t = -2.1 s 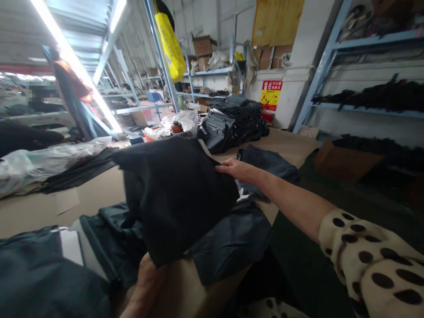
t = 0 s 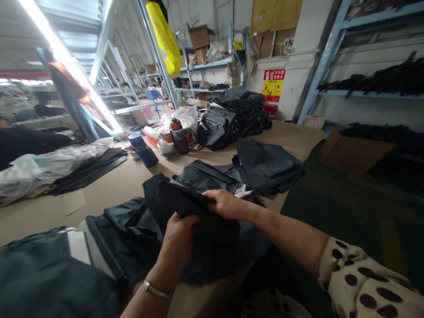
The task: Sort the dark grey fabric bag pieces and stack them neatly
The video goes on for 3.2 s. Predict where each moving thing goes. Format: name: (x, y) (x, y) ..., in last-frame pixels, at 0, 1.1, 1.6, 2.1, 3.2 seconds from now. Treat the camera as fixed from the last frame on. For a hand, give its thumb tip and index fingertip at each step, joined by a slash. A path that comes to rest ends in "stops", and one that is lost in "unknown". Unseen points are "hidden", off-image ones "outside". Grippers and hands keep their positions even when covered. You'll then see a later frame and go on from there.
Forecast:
dark grey fabric bag piece: (192, 221) (180, 235) (147, 275) (211, 176) (266, 164)
left hand: (201, 217)/(197, 207) (134, 225)/(135, 225) unknown
right hand: (209, 208)/(200, 201) (212, 223)/(208, 229) (167, 201)/(174, 203) (237, 137)/(235, 139) (214, 173)/(215, 175)

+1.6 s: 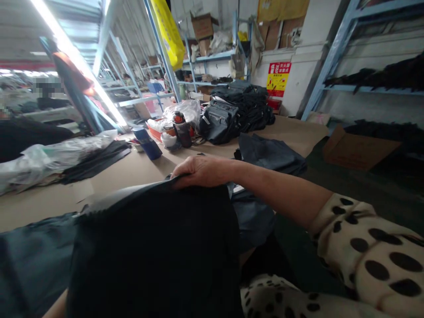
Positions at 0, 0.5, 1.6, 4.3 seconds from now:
dark grey fabric bag piece: (156, 252) (213, 168) (267, 158) hidden
right hand: (173, 188)/(179, 190) (240, 130)/(238, 133) (216, 166)/(217, 168) unknown

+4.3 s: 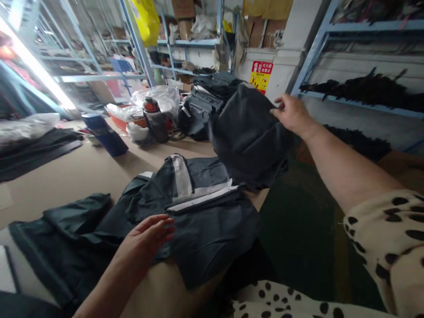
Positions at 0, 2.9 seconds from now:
dark grey fabric bag piece: (212, 231) (204, 247)

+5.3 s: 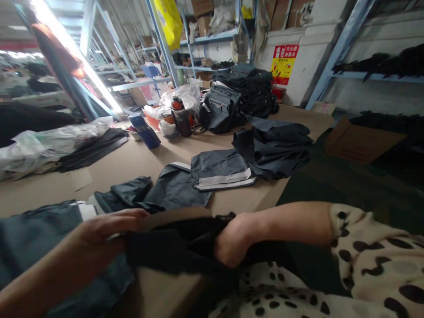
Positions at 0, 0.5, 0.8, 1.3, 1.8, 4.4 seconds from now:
dark grey fabric bag piece: (179, 243) (202, 224) (189, 242) (266, 144) stops
dark grey fabric bag piece: (222, 169) (222, 169) (222, 169) (222, 169) (215, 164) (198, 233)
left hand: (135, 235)/(134, 230) (163, 209)/(162, 214) unknown
right hand: (221, 255)/(230, 248) (207, 214)/(211, 211) (199, 187)/(194, 191) (252, 130)/(248, 125) (224, 181)/(225, 183) (199, 183)/(200, 187)

